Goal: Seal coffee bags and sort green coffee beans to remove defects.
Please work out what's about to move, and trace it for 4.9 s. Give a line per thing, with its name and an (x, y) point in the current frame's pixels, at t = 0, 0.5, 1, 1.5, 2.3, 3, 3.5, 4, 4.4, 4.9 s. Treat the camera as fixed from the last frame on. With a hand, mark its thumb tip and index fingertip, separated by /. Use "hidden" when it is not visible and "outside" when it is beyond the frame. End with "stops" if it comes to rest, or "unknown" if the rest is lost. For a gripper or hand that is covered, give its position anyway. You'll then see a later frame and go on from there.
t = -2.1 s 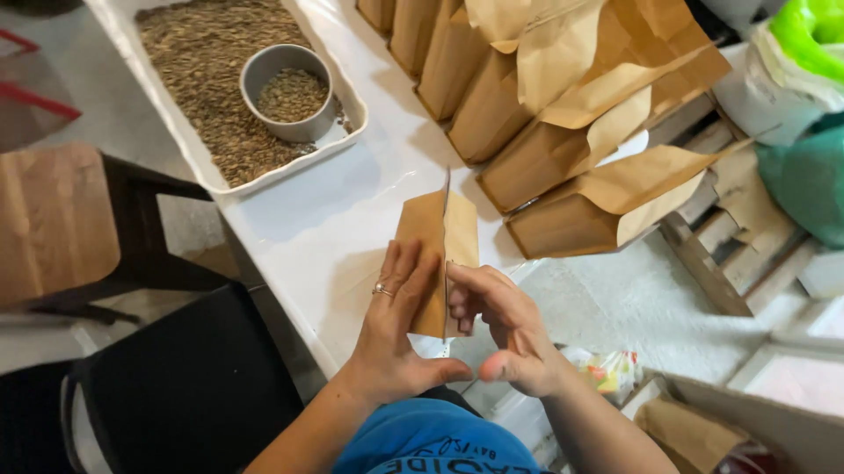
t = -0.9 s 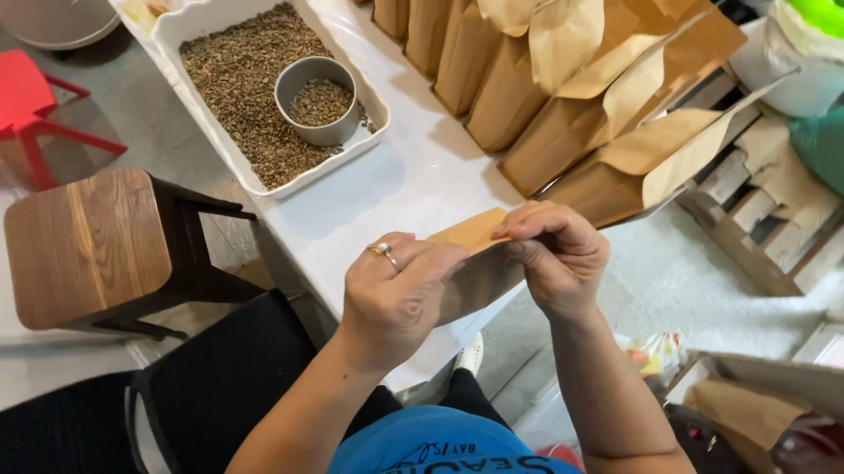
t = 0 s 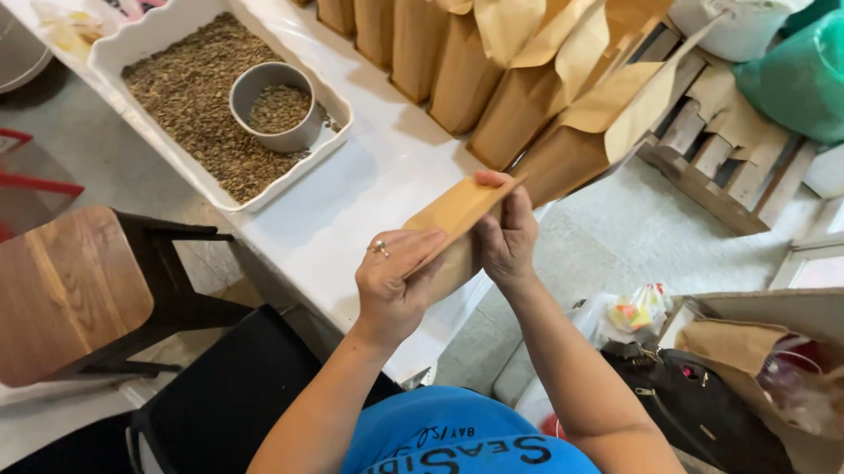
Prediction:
kraft paper coffee bag: (456, 230) (444, 179) (424, 173) (427, 174) (309, 36) outside outside outside outside outside
left hand: (444, 252)/(444, 240) (413, 197)/(411, 173) (355, 206)/(374, 164) (373, 143)/(372, 140) outside/(270, 11) outside outside outside outside outside
right hand: (484, 218)/(492, 174) (493, 159)/(482, 172) (493, 175)/(475, 190) (471, 195)/(461, 184) (421, 245)/(424, 244) (419, 236)/(432, 222) (389, 166)/(397, 164) outside outside outside

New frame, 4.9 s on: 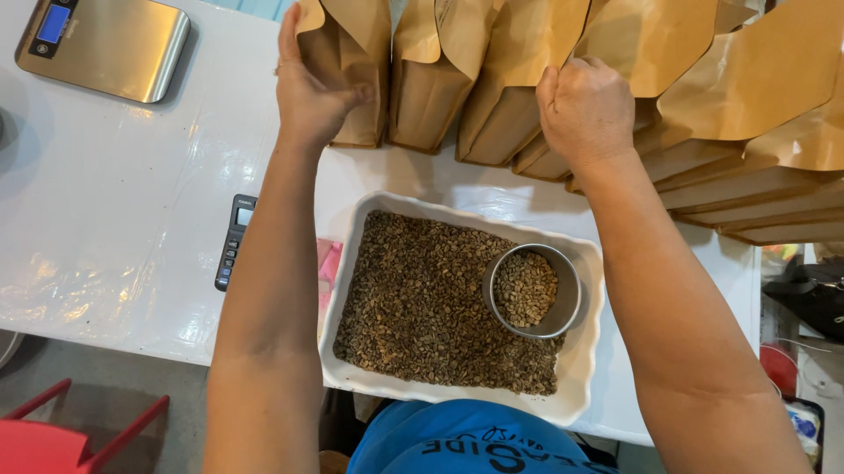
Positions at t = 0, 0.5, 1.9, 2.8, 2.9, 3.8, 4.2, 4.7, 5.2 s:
kraft paper coffee bag: (350, 68) (333, 48) (333, 48) (333, 48) (333, 48) (333, 48) (330, 34) (333, 70) (333, 70)
left hand: (367, 88)/(297, 8) (446, 54)/outside outside outside outside (235, 69)/(236, 31) (295, 1)/outside (403, 142)/(378, 104) (682, 177)/(655, 165)
right hand: (551, 70)/(569, 95) (552, 68)/(572, 88) (537, 82)/(555, 111) (600, 52)/(588, 32) (630, 107)/(625, 89) (621, 112)/(649, 67) (616, 113)/(653, 66) (719, 173)/(814, 144) (682, 216)/(735, 203)

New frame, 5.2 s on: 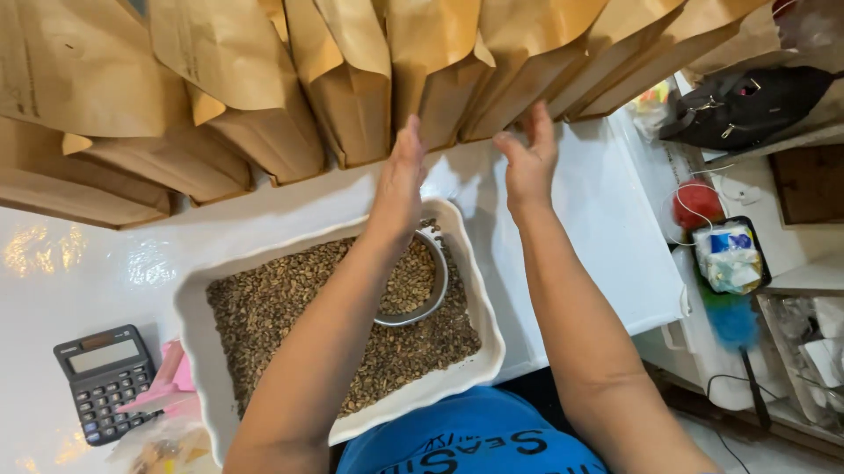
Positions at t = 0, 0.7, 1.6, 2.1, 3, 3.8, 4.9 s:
left hand: (407, 134)/(413, 117) (597, 118)/(556, 62) (572, 122)/(553, 91) (571, 127)/(554, 98) (597, 126)/(569, 55) (261, 208)/(178, 167) (242, 191)/(169, 139)
right hand: (498, 138)/(539, 101) (622, 61)/(650, 28) (745, 8)/outside outside (677, 32)/outside (459, 203)/(469, 151) (300, 198)/(295, 117)

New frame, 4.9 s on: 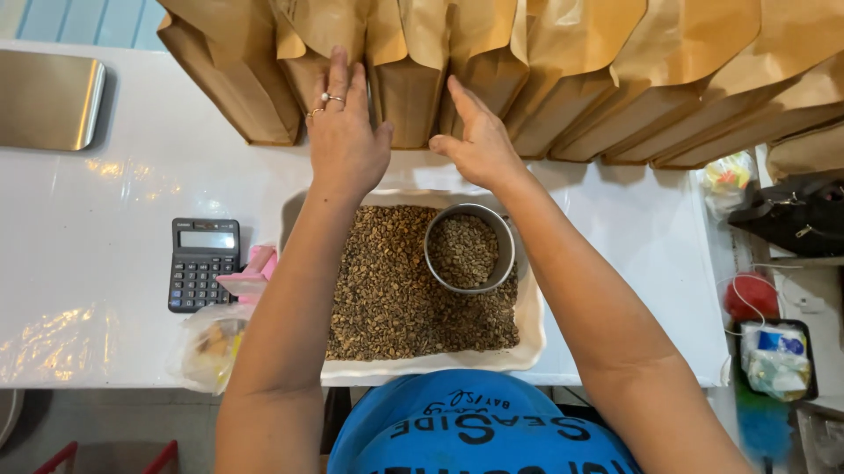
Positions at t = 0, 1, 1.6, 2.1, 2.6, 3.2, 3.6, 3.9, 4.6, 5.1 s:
white tray of green coffee beans: (409, 283) (409, 283) (409, 283) (409, 283) (414, 279) (489, 285) stops
left hand: (388, 125)/(357, 65) (446, 145)/(447, 93) (509, 122)/(484, 45) (479, 173)/(482, 102) (369, 256)/(363, 240) (420, 240)/(421, 237) (423, 230)/(430, 236) (435, 230)/(445, 238) (418, 221)/(437, 224) (419, 223)/(442, 224)
right hand: (433, 142)/(452, 78) (574, 153)/(602, 126) (650, 134)/(714, 87) (681, 170)/(737, 125) (534, 276)/(549, 229) (612, 272)/(643, 229) (473, 278)/(475, 238) (466, 280)/(462, 249) (456, 243)/(448, 227) (457, 241)/(450, 230)

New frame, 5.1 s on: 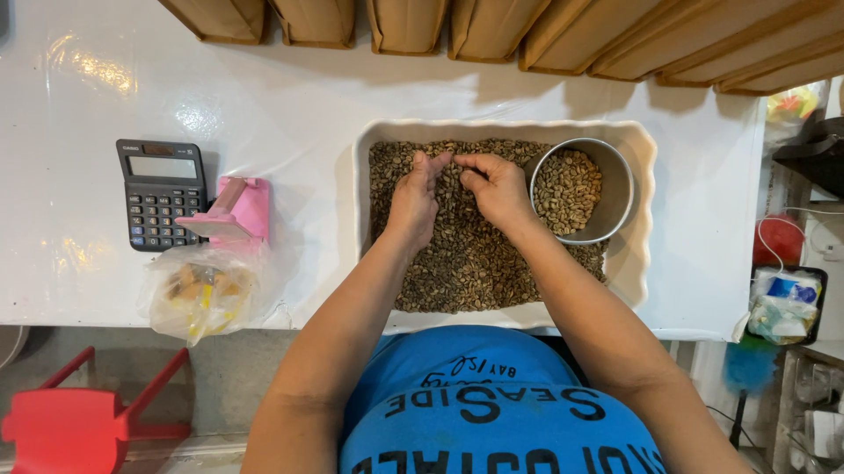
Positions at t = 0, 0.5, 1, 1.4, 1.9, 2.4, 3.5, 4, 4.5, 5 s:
left hand: (417, 150)/(446, 150) (412, 152)/(450, 151) (414, 156)/(447, 159) (411, 152)/(455, 155) (407, 148)/(456, 151) (402, 147)/(452, 150) (432, 169)/(444, 157) (415, 124)/(441, 142) (426, 139)/(466, 166) (423, 145)/(467, 168)
right hand: (463, 173)/(455, 158) (459, 171)/(452, 154) (455, 169)/(450, 156) (473, 167)/(470, 171) (455, 184)/(453, 171) (450, 184)/(451, 180) (491, 197)/(491, 202) (515, 190)/(505, 190) (487, 199)/(476, 192) (468, 200)/(462, 185)

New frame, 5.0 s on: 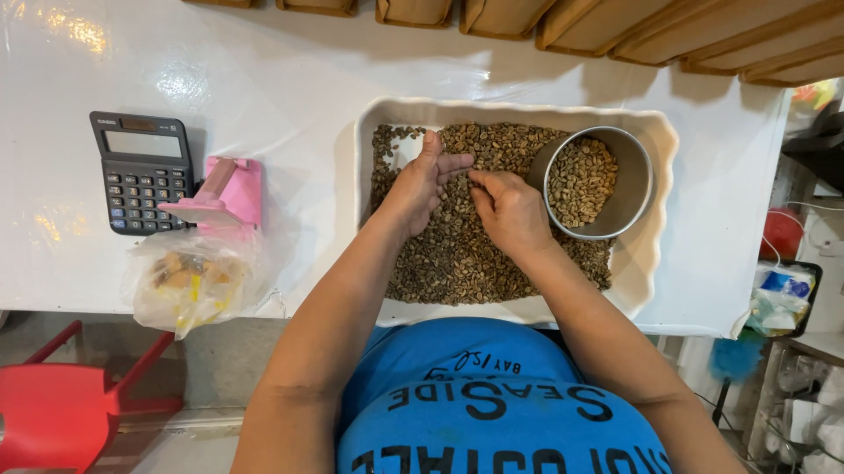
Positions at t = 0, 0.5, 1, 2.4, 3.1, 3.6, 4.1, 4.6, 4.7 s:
left hand: (429, 129)/(474, 155) (424, 129)/(477, 158) (421, 133)/(476, 160) (414, 159)/(440, 177) (413, 159)/(443, 176) (411, 160)/(443, 177) (413, 159)/(445, 175) (414, 159)/(452, 174) (412, 157)/(454, 176)
right hand: (474, 189)/(469, 173) (513, 179)/(511, 187) (474, 190)/(466, 178) (479, 206)/(471, 200) (476, 195)/(472, 190) (473, 195)/(465, 182) (464, 194)/(463, 187) (504, 200)/(493, 192) (490, 192)/(477, 184)

